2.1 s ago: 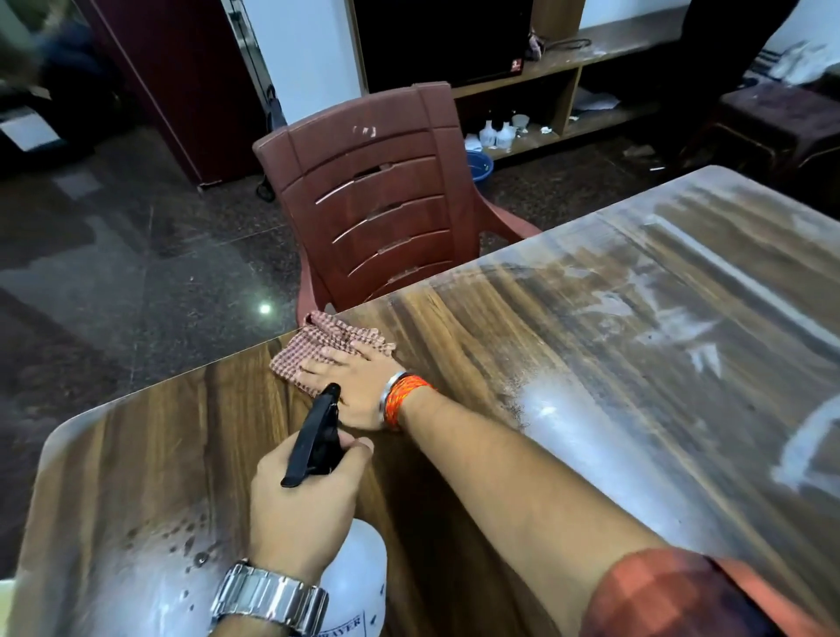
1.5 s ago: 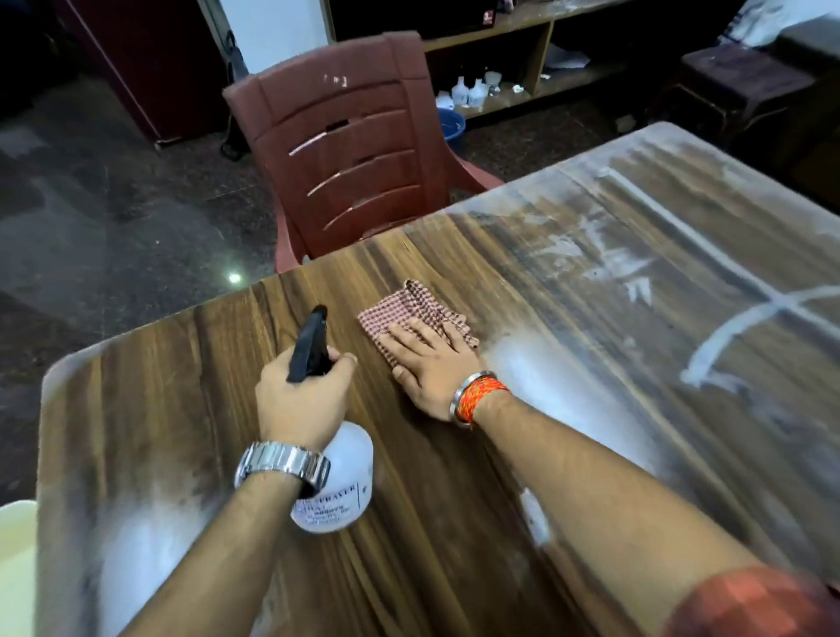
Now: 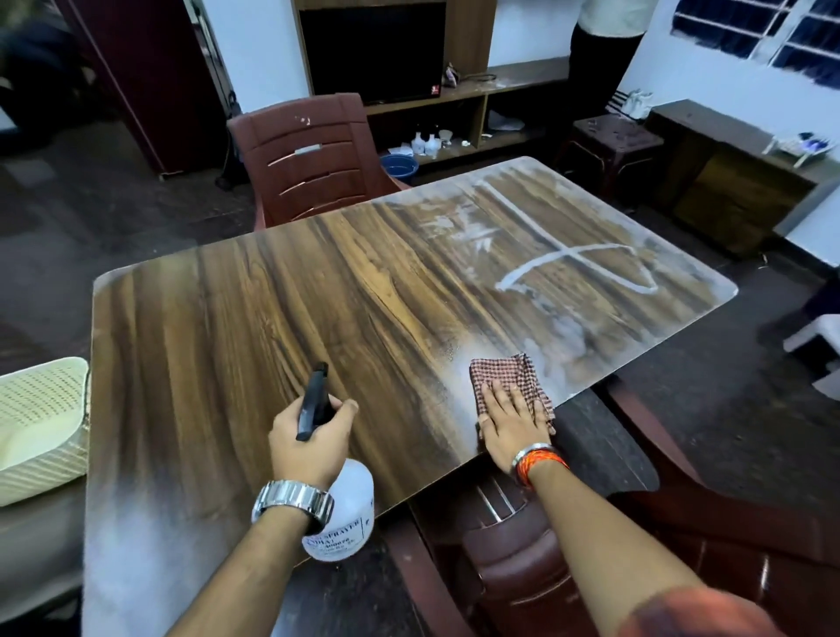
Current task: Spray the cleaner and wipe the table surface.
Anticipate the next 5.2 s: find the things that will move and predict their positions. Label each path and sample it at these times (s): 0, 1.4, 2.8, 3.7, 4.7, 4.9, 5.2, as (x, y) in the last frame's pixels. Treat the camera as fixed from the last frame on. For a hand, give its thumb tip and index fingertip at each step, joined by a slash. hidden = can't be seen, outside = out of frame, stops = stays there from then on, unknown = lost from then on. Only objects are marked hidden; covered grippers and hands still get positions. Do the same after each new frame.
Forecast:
white spray bottle with black trigger: (336, 496) (661, 420) (699, 395) (636, 402) (721, 334) (726, 318) (732, 322)
red checkered cloth: (509, 390) (622, 345) (671, 281) (587, 257) (667, 282) (675, 279) (644, 233)
left hand: (351, 400)/(343, 413) (648, 343)/(654, 363) (652, 329)/(653, 344) (580, 347)/(593, 352) (663, 292)/(670, 300) (669, 279)/(679, 283) (672, 282)/(680, 289)
right hand: (484, 413)/(485, 381) (616, 373)/(598, 346) (672, 304)/(653, 285) (580, 275)/(568, 259) (700, 303)/(671, 298) (704, 291)/(680, 289) (657, 255)/(626, 249)

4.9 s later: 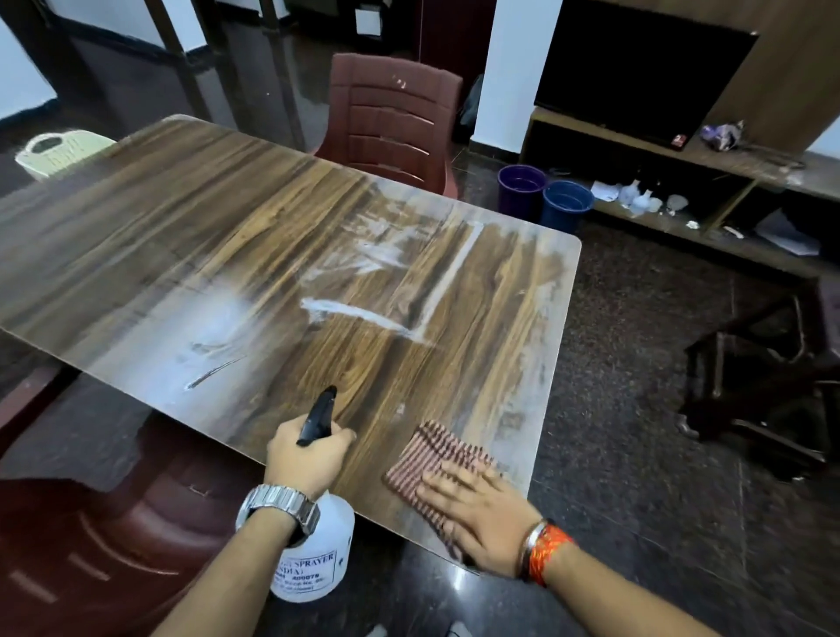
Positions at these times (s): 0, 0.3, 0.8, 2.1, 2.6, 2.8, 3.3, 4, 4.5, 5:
white spray bottle with black trigger: (314, 533) (302, 539) (339, 497) (373, 417) (347, 422) (339, 419) (336, 421) (443, 330) (469, 272) (488, 290)
red checkered cloth: (438, 470) (502, 398) (440, 346) (369, 305) (318, 266) (279, 302) (301, 253) (418, 196) (376, 196) (424, 244)
left hand: (348, 431)/(340, 443) (334, 433)/(322, 445) (357, 396)/(344, 413) (344, 344)/(341, 357) (293, 364)/(296, 377) (286, 366)/(289, 377) (289, 362)/(292, 372) (403, 282)/(405, 292) (425, 238)/(431, 244) (446, 249)/(448, 256)
right hand: (448, 522)/(424, 483) (468, 431)/(469, 396) (429, 384)/(416, 358) (366, 346)/(349, 330) (316, 293)/(298, 279) (279, 342)/(256, 326) (294, 281)/(279, 263) (411, 215)/(401, 202) (378, 215)/(360, 205) (451, 264)/(422, 262)

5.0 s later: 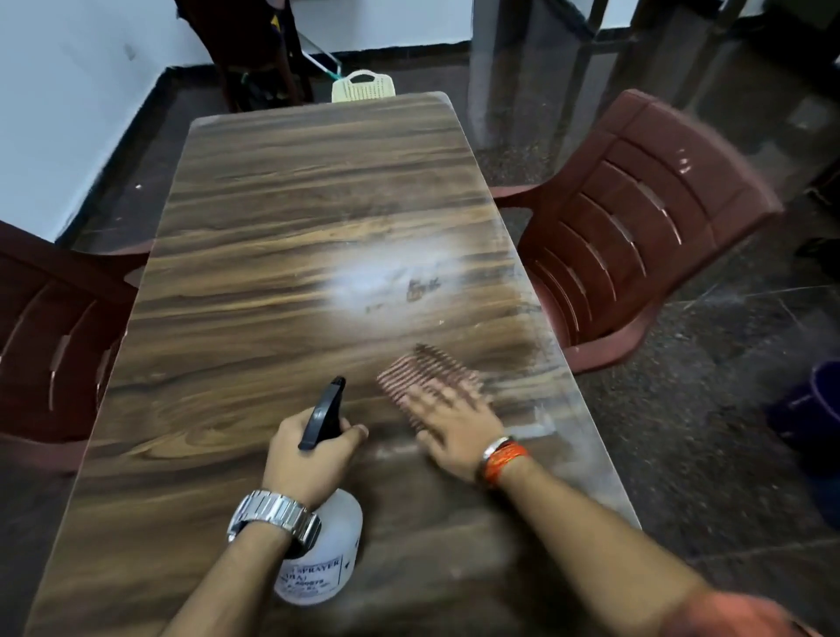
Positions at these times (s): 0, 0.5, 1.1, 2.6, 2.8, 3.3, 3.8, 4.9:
white spray bottle with black trigger: (319, 535) outside outside (502, 545) (530, 504) (573, 472) (556, 398) (584, 411)
red checkered cloth: (428, 382) (335, 501) (339, 582) (577, 410) (557, 361) (525, 289) (505, 253) (459, 424)
left hand: (364, 426)/(350, 438) (279, 507)/(265, 531) (254, 590)/(241, 611) (538, 429)/(533, 443) (546, 392)/(542, 407) (543, 370)/(540, 383) (519, 315)/(520, 326) (492, 362)/(500, 366)
right hand: (423, 436)/(407, 399) (283, 590)/(273, 532) outside/(291, 612) (559, 453)/(552, 410) (544, 403)/(534, 364) (519, 324)/(506, 297) (503, 287)/(488, 263) (531, 461)/(487, 477)

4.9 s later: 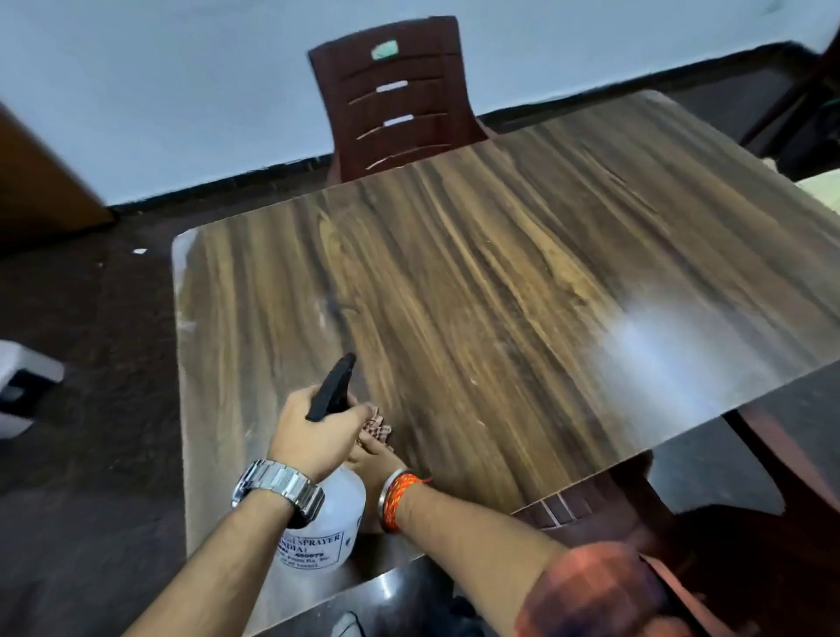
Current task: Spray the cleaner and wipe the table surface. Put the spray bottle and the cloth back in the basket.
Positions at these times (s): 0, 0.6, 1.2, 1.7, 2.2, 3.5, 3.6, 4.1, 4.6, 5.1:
white spray bottle with black trigger: (322, 510) (127, 622) (56, 635) (70, 543) (24, 433) (142, 231) (145, 226) (155, 189) (192, 104) (245, 27)
red checkered cloth: (374, 426) (255, 526) (389, 453) (232, 449) (199, 328) (338, 346) (320, 344) (238, 196) (245, 83) (294, 8)
left hand: (368, 407)/(360, 414) (177, 482)/(147, 512) (105, 499)/(94, 512) (112, 436)/(103, 445) (85, 355)/(75, 362) (201, 196)/(195, 198) (203, 196)/(197, 197) (201, 161)/(197, 157) (215, 82)/(216, 77) (263, 9)/outside
right hand: (344, 503)/(330, 460) outside/(205, 594) (332, 473)/(358, 437) (196, 522)/(202, 476) (168, 364)/(177, 331) (317, 325)/(348, 327) (299, 323)/(327, 325) (229, 202)/(246, 188) (236, 84)/(253, 77) (287, 8)/(300, 5)

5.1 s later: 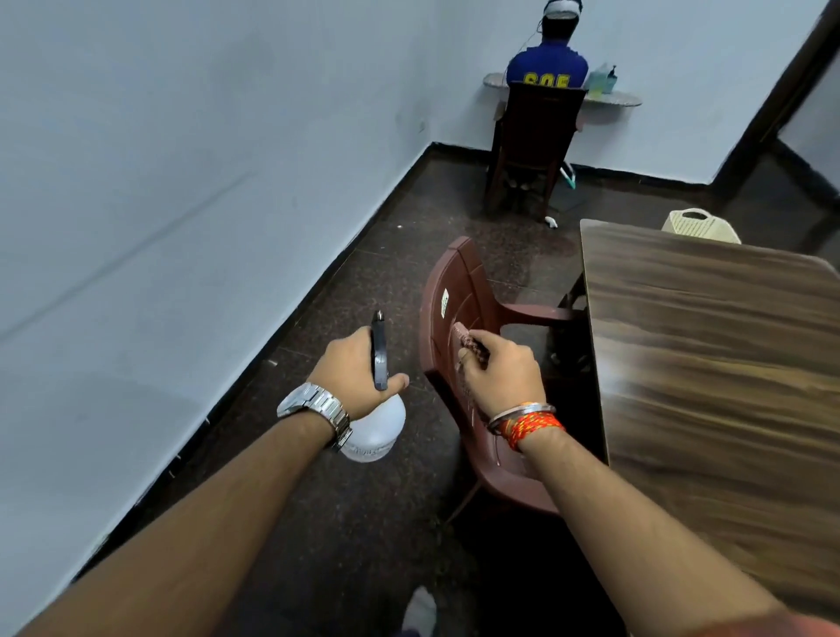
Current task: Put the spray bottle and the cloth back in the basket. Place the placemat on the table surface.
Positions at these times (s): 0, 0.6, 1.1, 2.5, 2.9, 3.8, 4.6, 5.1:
white spray bottle with black trigger: (373, 418) (395, 255) (412, 200) (625, 176) (680, 186) (691, 237) stops
red checkered cloth: (470, 344) (450, 219) (462, 197) (653, 185) (710, 198) (712, 255) (691, 254) (691, 254)
left hand: (409, 374)/(382, 350) (417, 230)/(407, 215) (431, 189)/(429, 171) (640, 167)/(652, 159) (693, 176)/(704, 173) (698, 227)/(711, 228) (663, 216)/(664, 214) (615, 229)/(620, 228)
right hand: (464, 351)/(466, 334) (442, 214)/(446, 207) (464, 183)/(469, 181) (655, 171)/(660, 174) (707, 186)/(715, 189) (703, 241)/(714, 244) (670, 222)/(677, 225) (618, 249)/(630, 261)

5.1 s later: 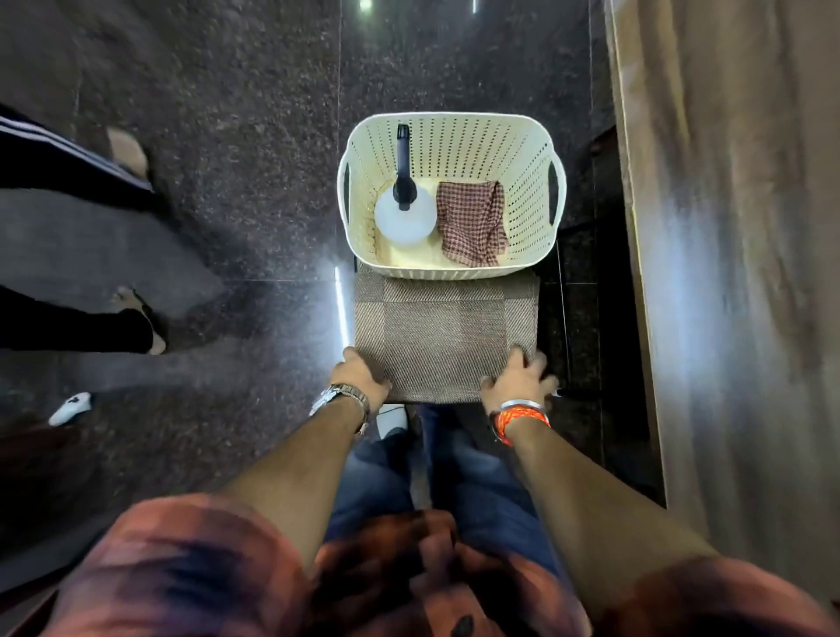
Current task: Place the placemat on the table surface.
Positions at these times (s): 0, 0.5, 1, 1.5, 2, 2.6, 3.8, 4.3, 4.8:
grey-brown woven placemat: (445, 336) (445, 339) (445, 351) (657, 559) outside outside outside outside outside
left hand: (389, 382)/(352, 358) (387, 374)/(375, 360) (409, 392)/(411, 391) (645, 536)/(695, 551) outside outside outside outside outside
right hand: (486, 381)/(509, 353) (496, 384)/(546, 362) (485, 372)/(503, 372) (790, 560)/(800, 526) outside outside outside outside outside

